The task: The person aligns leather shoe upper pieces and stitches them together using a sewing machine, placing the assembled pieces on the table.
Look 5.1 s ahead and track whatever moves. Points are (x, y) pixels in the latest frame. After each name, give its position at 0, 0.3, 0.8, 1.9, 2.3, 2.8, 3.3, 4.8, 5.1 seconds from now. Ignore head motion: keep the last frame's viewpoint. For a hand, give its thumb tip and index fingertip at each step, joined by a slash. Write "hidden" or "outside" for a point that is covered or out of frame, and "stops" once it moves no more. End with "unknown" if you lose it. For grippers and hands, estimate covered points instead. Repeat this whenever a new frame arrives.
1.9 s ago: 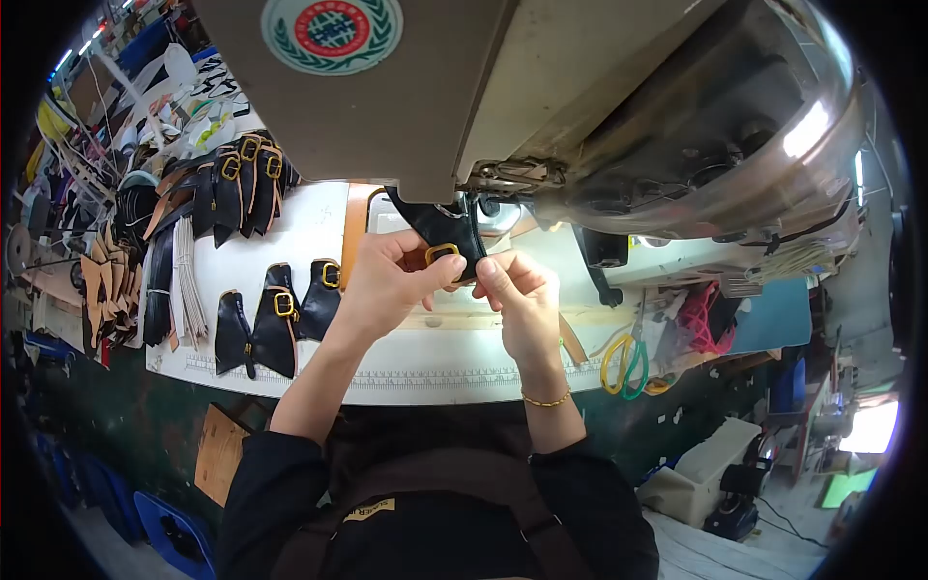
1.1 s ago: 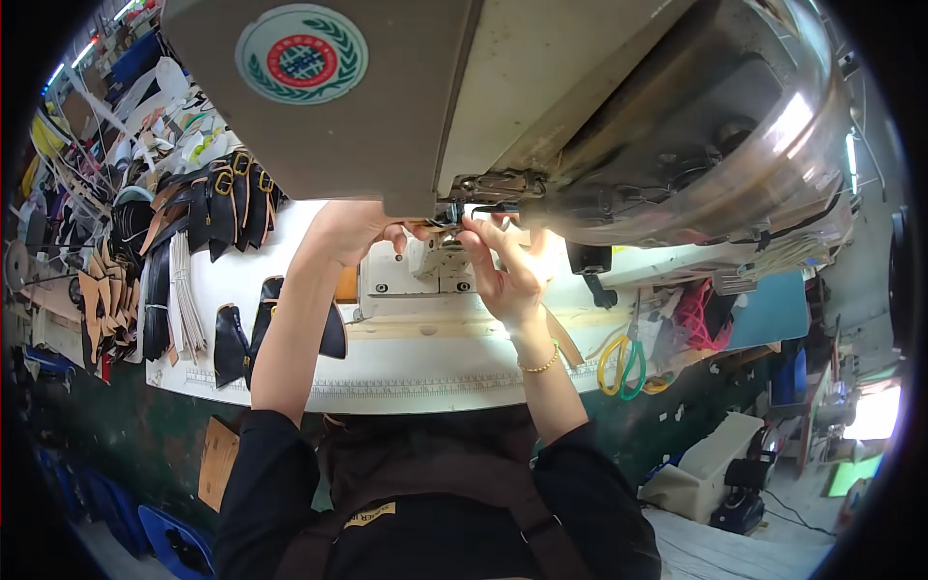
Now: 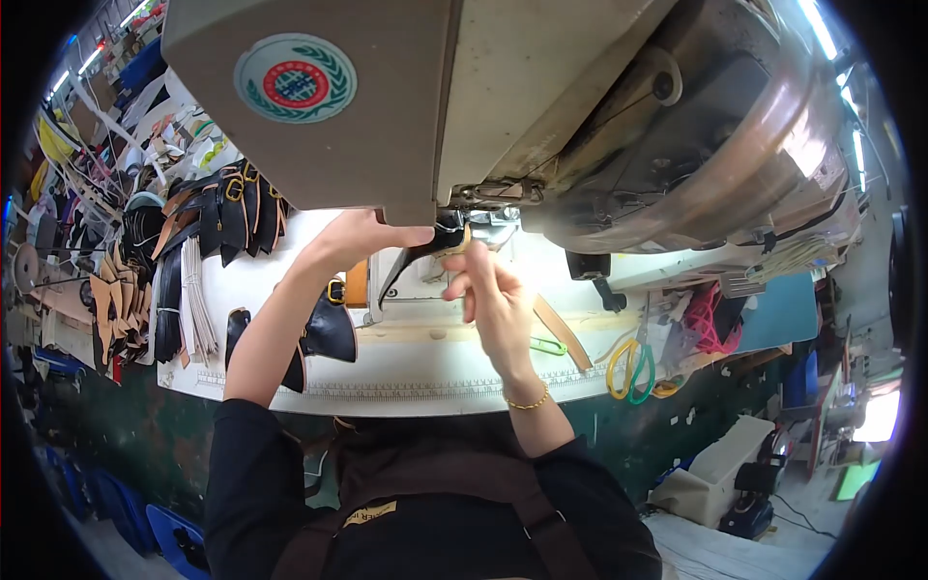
black leather shoe upper with gold buckle: (423, 246) (395, 263) (388, 249) (447, 284) (424, 254) (422, 236) (417, 211) (215, 212) (215, 212)
black leather shoe upper with gold buckle: (236, 336) (236, 336) (236, 336) (236, 336) (236, 336) (236, 336) (236, 336) (212, 337) (300, 394)
left hand: (430, 235)/(418, 215) (442, 243)/(425, 230) (433, 223)/(426, 206) (425, 235)/(436, 240) (420, 188)/(421, 183) (401, 169)/(405, 165) (391, 165)/(395, 163) (215, 356)/(199, 345) (299, 353)/(297, 331)
right hand: (475, 261)/(465, 267) (464, 251)/(453, 265) (461, 251)/(449, 265) (476, 261)/(468, 273) (455, 263)/(453, 275) (459, 253)/(456, 264) (564, 486)/(500, 502) (473, 361)/(458, 404) (395, 340)/(396, 341)

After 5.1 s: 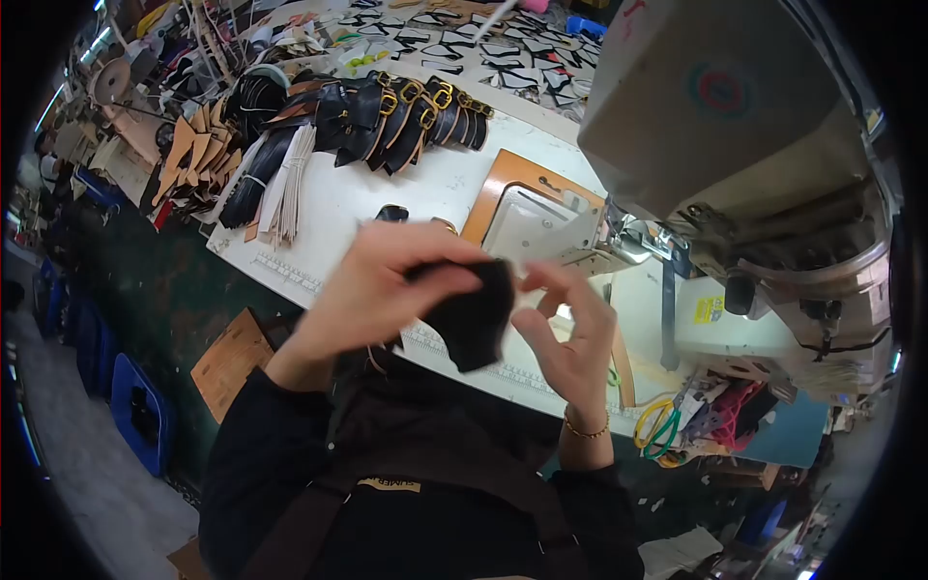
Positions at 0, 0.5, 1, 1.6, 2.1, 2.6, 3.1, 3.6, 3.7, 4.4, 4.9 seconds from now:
black leather shoe upper with gold buckle: (470, 309) (558, 289) (577, 274) (586, 257) (592, 256) (593, 248) (614, 251) (603, 245) (603, 245) (591, 240) (594, 241)
black and tan leather strap: (621, 360) (621, 360) (621, 360) (621, 360) (621, 360) (621, 360) (621, 360) (628, 351) (624, 337) (633, 267) (643, 265)
left hand: (456, 272)/(471, 249) (600, 244)/(590, 250) (600, 210)/(598, 208) (596, 188)/(605, 183) (594, 187)/(602, 175) (593, 182)/(600, 166) (622, 266)/(595, 262) (591, 267)/(576, 244) (580, 265)/(571, 264) (584, 226)/(579, 220) (586, 227)/(589, 236)
right hand: (553, 300)/(548, 302) (612, 273)/(594, 273) (600, 288)/(588, 305) (598, 273)/(583, 297) (611, 274)/(592, 286) (619, 262)/(603, 276) (614, 274)/(603, 280) (622, 310)/(630, 308) (628, 313)/(634, 309) (639, 275)/(643, 253) (623, 277)/(625, 258)

